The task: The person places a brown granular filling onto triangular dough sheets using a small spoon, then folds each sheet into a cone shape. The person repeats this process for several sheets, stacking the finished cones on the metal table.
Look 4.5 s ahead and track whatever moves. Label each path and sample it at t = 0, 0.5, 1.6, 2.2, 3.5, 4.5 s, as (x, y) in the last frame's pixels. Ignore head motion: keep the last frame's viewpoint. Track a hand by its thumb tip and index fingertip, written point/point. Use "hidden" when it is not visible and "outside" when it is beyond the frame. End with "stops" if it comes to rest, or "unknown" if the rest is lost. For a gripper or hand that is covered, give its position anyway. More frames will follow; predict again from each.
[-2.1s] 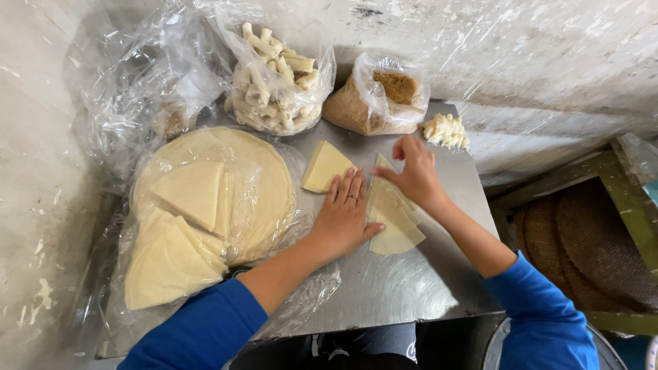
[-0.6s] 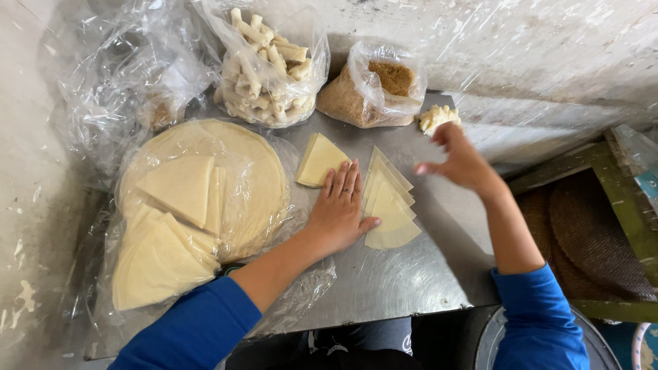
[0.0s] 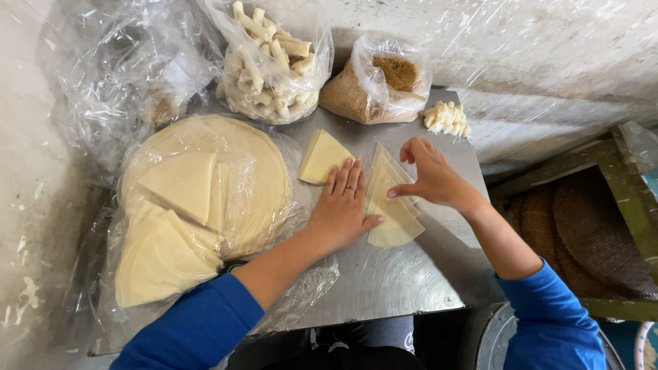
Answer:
right hand: (388, 197)/(404, 159) (384, 171)/(406, 146) (386, 163)/(408, 145) (383, 147)/(405, 134) (379, 153)/(401, 135) (467, 133)/(459, 136)

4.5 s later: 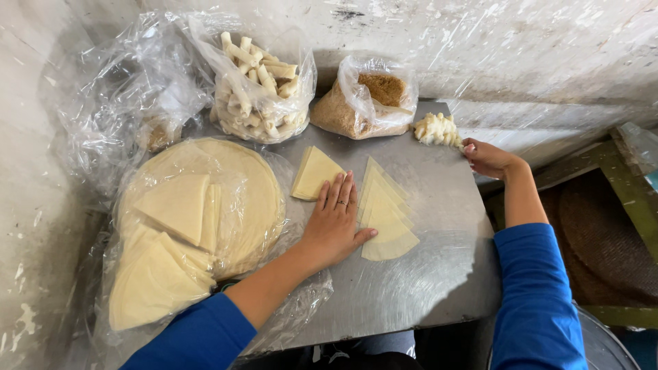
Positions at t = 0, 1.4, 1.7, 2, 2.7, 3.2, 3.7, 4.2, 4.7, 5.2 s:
triangular dough sheet: (389, 236) (389, 236) (389, 236) (389, 236) (389, 236) (389, 236) (389, 234) (415, 187) (373, 238) (373, 243)
left hand: (374, 232)/(350, 184) (374, 233)/(350, 183) (371, 235)/(348, 186) (372, 235)/(348, 186) (376, 236)/(350, 184) (366, 233)/(349, 187) (362, 230)/(350, 182) (363, 231)/(354, 184) (340, 186)/(350, 166) (366, 250)/(356, 216)
right hand: (460, 145)/(454, 147) (392, 211)/(406, 193) (393, 218)/(407, 179) (394, 220)/(392, 160) (398, 214)/(379, 158) (404, 214)/(396, 170) (391, 268)/(368, 251) (434, 173)/(447, 151) (379, 284)/(371, 254) (399, 258)/(388, 223)

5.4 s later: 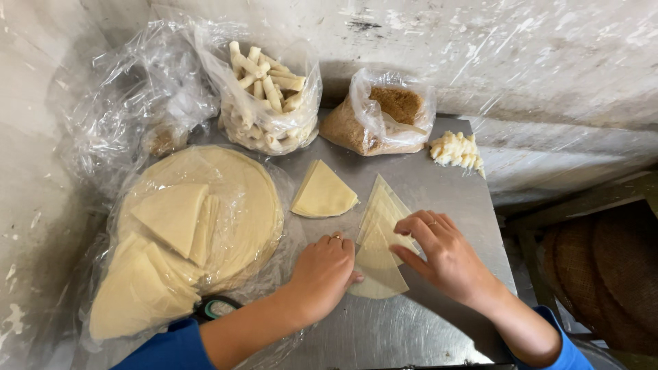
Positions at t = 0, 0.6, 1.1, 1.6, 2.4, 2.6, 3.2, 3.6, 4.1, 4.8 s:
plastic bag of brown filling: (380, 115) (380, 115) (386, 111) (383, 112) (382, 118) (380, 120) (380, 122) (382, 128) (385, 129) (379, 141)
left hand: (360, 280)/(343, 256) (374, 280)/(356, 251) (370, 169)/(353, 96) (371, 153)/(359, 96) (376, 166)/(368, 99) (374, 164)/(370, 109) (377, 162)/(367, 80) (374, 160)/(370, 100) (372, 170)/(374, 100) (351, 219)/(345, 145)
right hand: (393, 250)/(401, 234) (426, 124)/(454, 98) (392, 153)/(433, 67) (394, 156)/(427, 70) (390, 163)/(412, 75) (386, 165)/(409, 78) (390, 167)/(410, 78) (386, 155)/(421, 80) (394, 178)/(420, 86) (398, 180)/(419, 133)

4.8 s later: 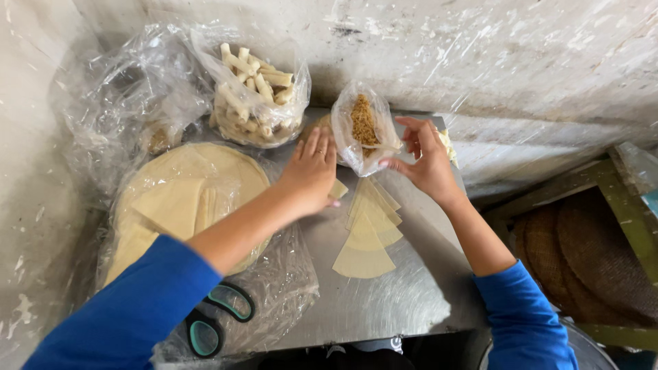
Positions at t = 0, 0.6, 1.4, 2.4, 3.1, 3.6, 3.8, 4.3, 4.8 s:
small plastic spoon: (372, 146) (372, 146) (372, 146) (362, 124) (377, 110) (380, 119) (378, 111) (385, 115) (391, 129)
left hand: (338, 205)/(330, 136) (333, 151)/(356, 134) (340, 119)/(339, 99) (351, 254)/(338, 234) (381, 250)/(366, 219) (377, 203)/(372, 154) (370, 206)/(371, 156) (358, 250)/(350, 208) (345, 262)/(338, 247)
right hand: (380, 167)/(397, 122) (370, 132)/(379, 123) (388, 115)/(396, 103) (376, 101)/(378, 103) (387, 97)/(390, 99) (403, 124)/(405, 122) (405, 126)/(396, 116) (415, 131)/(406, 122) (418, 129)/(413, 124)

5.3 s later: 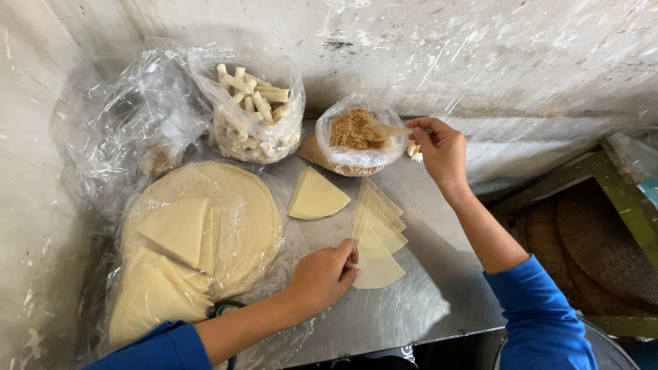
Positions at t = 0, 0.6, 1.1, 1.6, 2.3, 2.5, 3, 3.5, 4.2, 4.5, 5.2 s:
triangular dough sheet: (374, 264) (367, 263) (368, 265) (365, 264) (360, 268) (360, 269) (357, 264) stops
small plastic spoon: (391, 131) (398, 187) (382, 259) (378, 267) (394, 158) (377, 135) (391, 132) (387, 258) (390, 261) (383, 265) (393, 268)
right hand: (417, 128)/(409, 124) (437, 185)/(427, 181) (417, 270)/(409, 262) (419, 282)/(407, 274) (432, 167)/(430, 163) (402, 138)/(397, 133) (425, 134)/(418, 130) (425, 266)/(417, 259) (427, 272)/(420, 266) (417, 264)/(408, 257) (431, 270)/(422, 265)

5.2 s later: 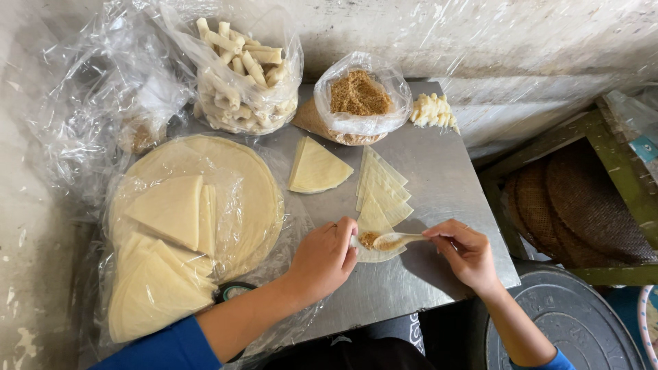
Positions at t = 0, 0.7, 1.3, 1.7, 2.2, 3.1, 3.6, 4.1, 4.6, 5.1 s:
small plastic spoon: (398, 239) (397, 235) (391, 233) (403, 233) (412, 101) (373, 99) stops
left hand: (354, 248)/(351, 234) (354, 249)/(352, 235) (355, 249)/(353, 235) (354, 248)/(352, 234) (354, 249)/(352, 230) (360, 266)/(360, 236) (359, 258)/(361, 253) (361, 248)/(360, 246) (360, 249)/(355, 227) (360, 240)/(352, 237)
right hand: (437, 239)/(429, 234) (433, 230)/(422, 225) (427, 228)/(417, 222) (440, 228)/(430, 222) (458, 115)/(456, 103) (395, 246)/(407, 236) (393, 239)/(402, 232) (380, 255)/(387, 236) (374, 241)/(383, 221) (377, 238)/(384, 233)

